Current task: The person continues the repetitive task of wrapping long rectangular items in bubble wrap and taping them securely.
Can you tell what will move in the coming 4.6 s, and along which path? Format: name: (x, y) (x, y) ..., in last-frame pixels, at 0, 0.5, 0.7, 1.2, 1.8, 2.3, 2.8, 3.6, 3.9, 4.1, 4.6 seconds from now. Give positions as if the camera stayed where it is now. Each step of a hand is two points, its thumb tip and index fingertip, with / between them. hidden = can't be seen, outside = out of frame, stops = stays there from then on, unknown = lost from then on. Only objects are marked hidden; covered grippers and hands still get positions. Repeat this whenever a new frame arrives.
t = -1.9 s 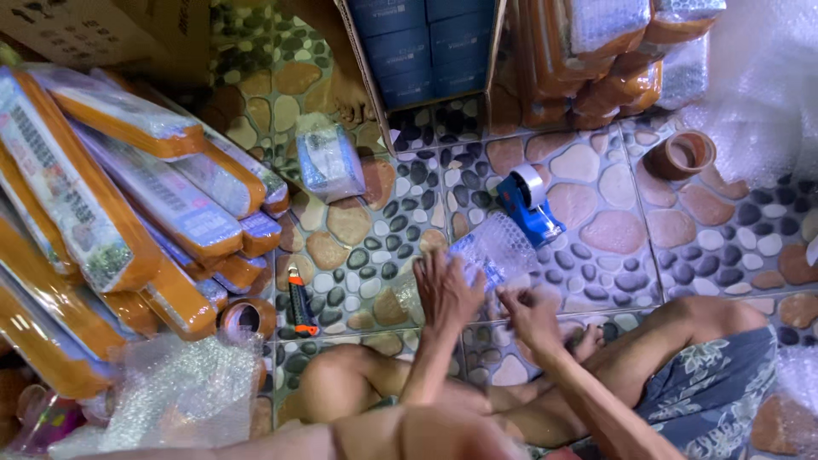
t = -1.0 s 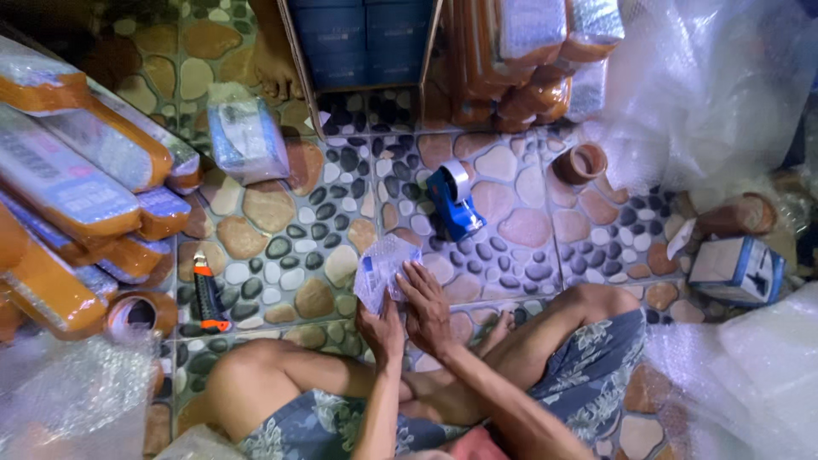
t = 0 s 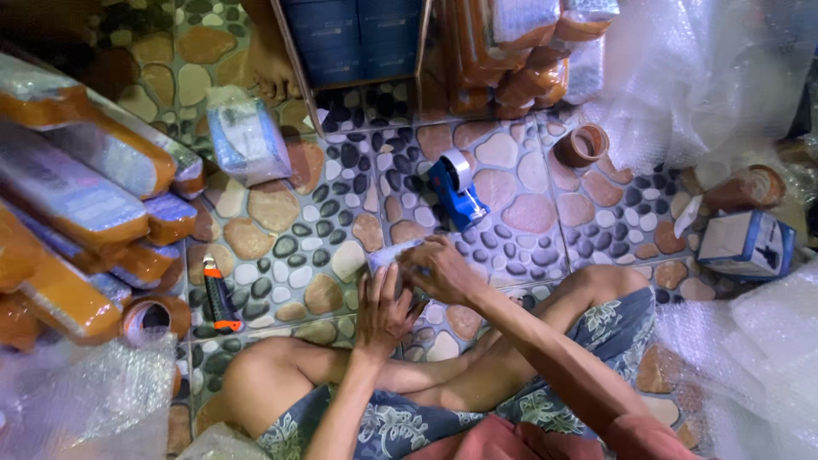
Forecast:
small blue and white box in bubble wrap: (396, 263) (408, 269) (408, 268) (406, 270) (403, 269) (404, 274) (404, 267) (388, 258) (393, 258) (387, 263) (393, 282)
left hand: (427, 305)/(409, 289) (433, 305)/(410, 288) (431, 306)/(409, 287) (424, 307)/(412, 289) (428, 305)/(410, 284) (384, 274)/(349, 274) (399, 275)/(371, 255) (380, 283)/(352, 270) (398, 295)/(389, 277) (409, 314)/(398, 290) (419, 317)/(401, 292)
right hand: (407, 282)/(402, 276) (482, 224)/(486, 214) (475, 218)/(484, 208) (488, 244)/(498, 249) (426, 292)/(444, 279) (459, 296)/(469, 269) (443, 268)/(447, 272) (407, 286)/(402, 264) (403, 305)/(393, 285) (400, 313)/(396, 269) (387, 268)/(389, 268)

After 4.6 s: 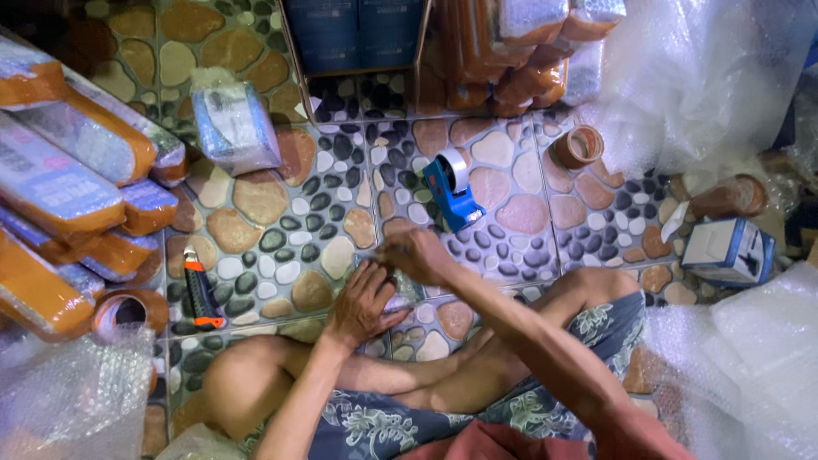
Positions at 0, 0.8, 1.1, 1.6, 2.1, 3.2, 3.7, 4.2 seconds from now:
small blue and white box in bubble wrap: (391, 279) (401, 264) (403, 264) (393, 263) (395, 252) (207, 84) stops
blue tape dispenser: (452, 190) (452, 190) (452, 190) (452, 190) (452, 190) (452, 190) (451, 187) (538, 173)
bubble wrap sheet: hidden hidden hidden hidden hidden hidden outside (243, 359)
left hand: (412, 313)/(394, 287) (430, 294)/(403, 278) (429, 294)/(402, 276) (430, 300)/(399, 287) (425, 279)/(393, 250) (184, 179)/(155, 201) outside (279, 372)/(246, 362)
right hand: (381, 262)/(383, 262) (481, 214)/(479, 219) (480, 241)/(490, 246) (383, 265)/(411, 254) (419, 253)/(415, 238) (420, 287)/(420, 281) (457, 228)/(495, 205) (534, 207)/(575, 202)

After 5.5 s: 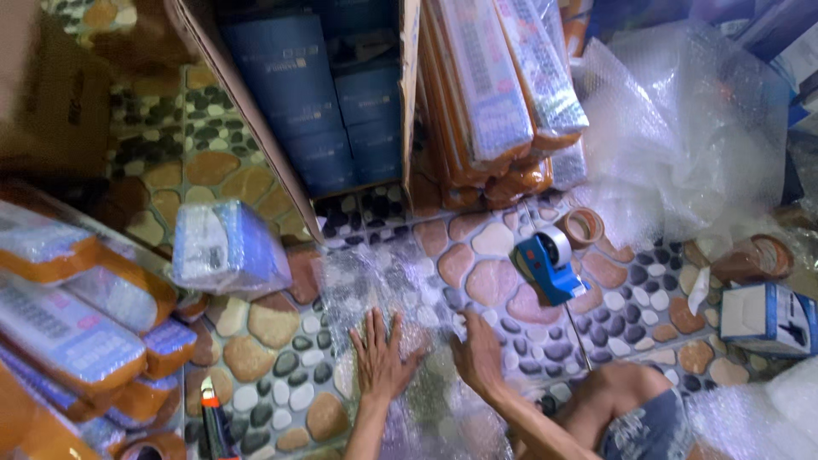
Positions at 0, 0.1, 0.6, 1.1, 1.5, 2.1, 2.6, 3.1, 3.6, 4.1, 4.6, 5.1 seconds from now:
bubble wrap sheet: (396, 339) (383, 333) (379, 309) (391, 343) (391, 355) (395, 357) (394, 360) (393, 355) (397, 352) (375, 318) (380, 313) (390, 331)
small blue and white product box: hidden hidden (300, 47) (354, 193) (404, 340) (398, 348) (397, 355) (401, 344) (401, 344) (401, 344) (401, 339) (405, 345)
left hand: (427, 353)/(399, 314) (424, 354)/(399, 316) (420, 347)/(391, 311) (402, 350)/(383, 324) (350, 378)/(363, 363) (371, 418)/(335, 418) (402, 403)/(356, 374) (391, 424)/(335, 411) (365, 426)/(340, 405) (340, 424)/(325, 417) (426, 380)/(409, 328) (417, 378)/(409, 334)
right hand: (452, 341)/(456, 319) (404, 284)/(411, 260) (271, 83)/(306, 23) (363, 244)/(380, 170) (423, 381)/(414, 320) (429, 450)/(430, 398) (427, 365)/(436, 343) (430, 418)/(441, 383) outside/(428, 434) (401, 341)/(405, 336) (400, 302)/(390, 299) (387, 283)/(392, 275)

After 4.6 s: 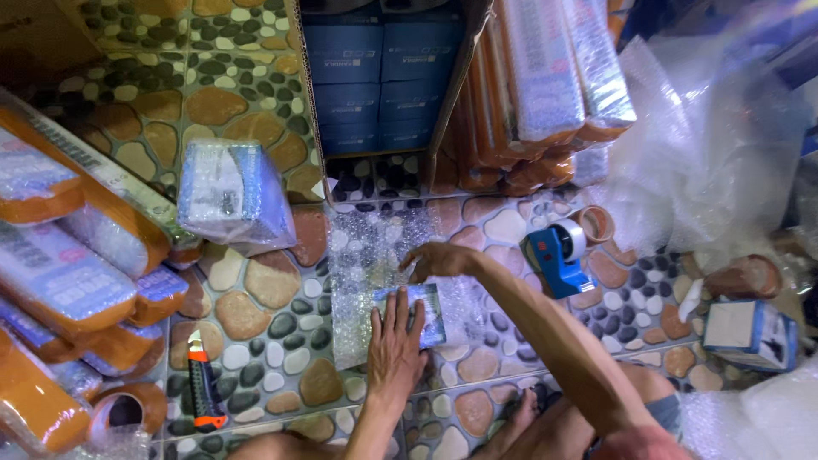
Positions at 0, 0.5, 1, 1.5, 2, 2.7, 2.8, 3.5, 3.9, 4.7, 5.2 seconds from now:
blue tape dispenser: (557, 259) (557, 259) (557, 259) (557, 259) (559, 260) (475, 288) stops
bubble wrap sheet: (390, 287) (398, 307) (389, 337) (399, 330) (400, 345) (399, 366) (395, 368) (388, 365) (392, 357) (402, 353) (397, 368)
small blue and white product box: (409, 317) (412, 323) (412, 331) (412, 327) (403, 341) (404, 357) (399, 358) (390, 360) (399, 354) (400, 360) (396, 371)
left hand: (429, 361)/(421, 306) (420, 357)/(419, 312) (425, 371)/(410, 335) (416, 367)/(413, 337) (423, 381)/(407, 359) (420, 391)/(409, 377) (419, 390)/(408, 378) (415, 386)/(406, 380) (416, 327)/(385, 323) (428, 422)/(412, 388) (434, 415)/(409, 385)
right hand: (411, 279)/(400, 274) (400, 258)/(405, 250) (426, 322)/(413, 310) (462, 329)/(460, 330) (561, 297)/(574, 280) (495, 310)/(493, 312) (502, 321)/(502, 330) (413, 365)/(443, 358) (429, 345)/(422, 355) (415, 419)/(407, 368) (394, 386)/(397, 382)

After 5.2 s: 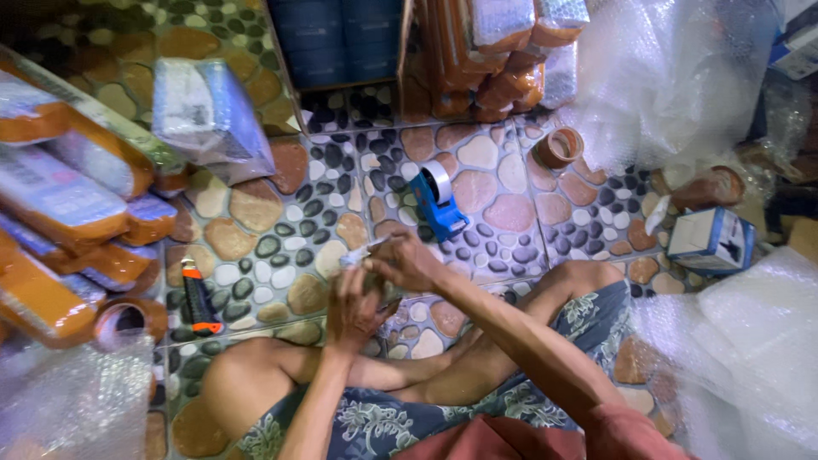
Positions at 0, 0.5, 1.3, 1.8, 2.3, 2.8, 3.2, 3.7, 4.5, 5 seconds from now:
bubble wrap sheet: (368, 264) (384, 263) (385, 261) (387, 260) (385, 260) (384, 259) (386, 257) (387, 262) (387, 256) (360, 254)
small blue and white product box: (368, 268) (384, 265) (385, 263) (386, 262) (385, 262) (384, 261) (386, 259) (386, 264) (387, 258) (345, 253)
left hand: (404, 306)/(381, 281) (413, 293)/(387, 276) (413, 289)/(390, 276) (414, 286)/(390, 273) (415, 285)/(390, 272) (414, 285)/(390, 272) (416, 286)/(392, 272) (416, 285)/(392, 273) (420, 283)/(393, 272) (331, 247)/(308, 248)
right hand: (364, 276)/(367, 275) (450, 216)/(451, 215) (439, 210)/(445, 211) (457, 228)/(458, 223) (448, 238)/(452, 246) (442, 234)/(443, 243) (466, 243)/(465, 246) (474, 248)/(481, 248) (394, 264)/(416, 246) (407, 284)/(421, 255)

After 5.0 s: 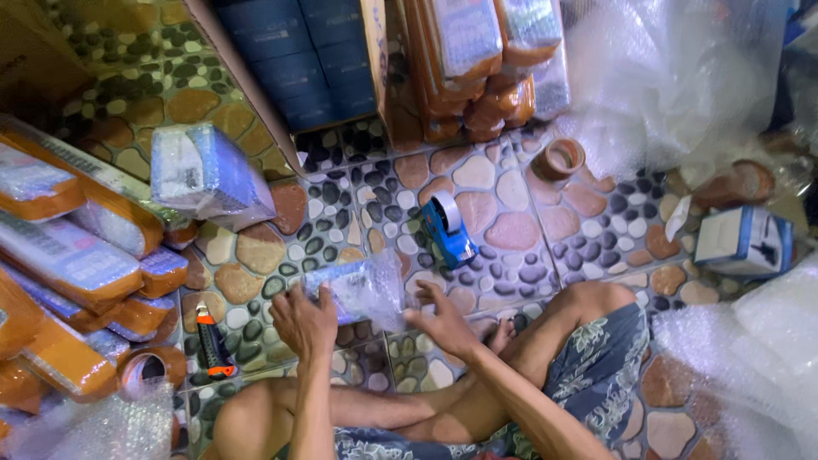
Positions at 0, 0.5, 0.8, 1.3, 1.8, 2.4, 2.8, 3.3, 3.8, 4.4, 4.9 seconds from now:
bubble wrap sheet: (358, 291) (377, 283) (383, 291) (368, 281) (360, 287) (367, 298) (378, 303) (375, 305) (369, 299) (380, 293) (280, 271)
small blue and white product box: (343, 291) (365, 285) (370, 289) (365, 287) (360, 295) (367, 303) (378, 305) (375, 308) (369, 301) (380, 293) (280, 271)
left hand: (328, 288)/(306, 290) (378, 281)/(345, 265) (384, 282)/(363, 274) (359, 314)/(350, 303) (392, 341)/(379, 309) (407, 344)/(382, 319) (404, 334)/(385, 318) (403, 334)/(387, 330) (391, 337)/(380, 343) (399, 329)/(356, 274) (319, 285)/(247, 316)
right hand: (405, 319)/(419, 287) (435, 303)/(435, 315) (383, 304)/(368, 318) (378, 326)/(371, 300) (379, 319)/(376, 265) (380, 317)/(377, 314) (462, 251)/(464, 249) (481, 280)/(491, 284) (376, 312)/(407, 312) (388, 306)/(397, 283) (424, 321)/(424, 316)

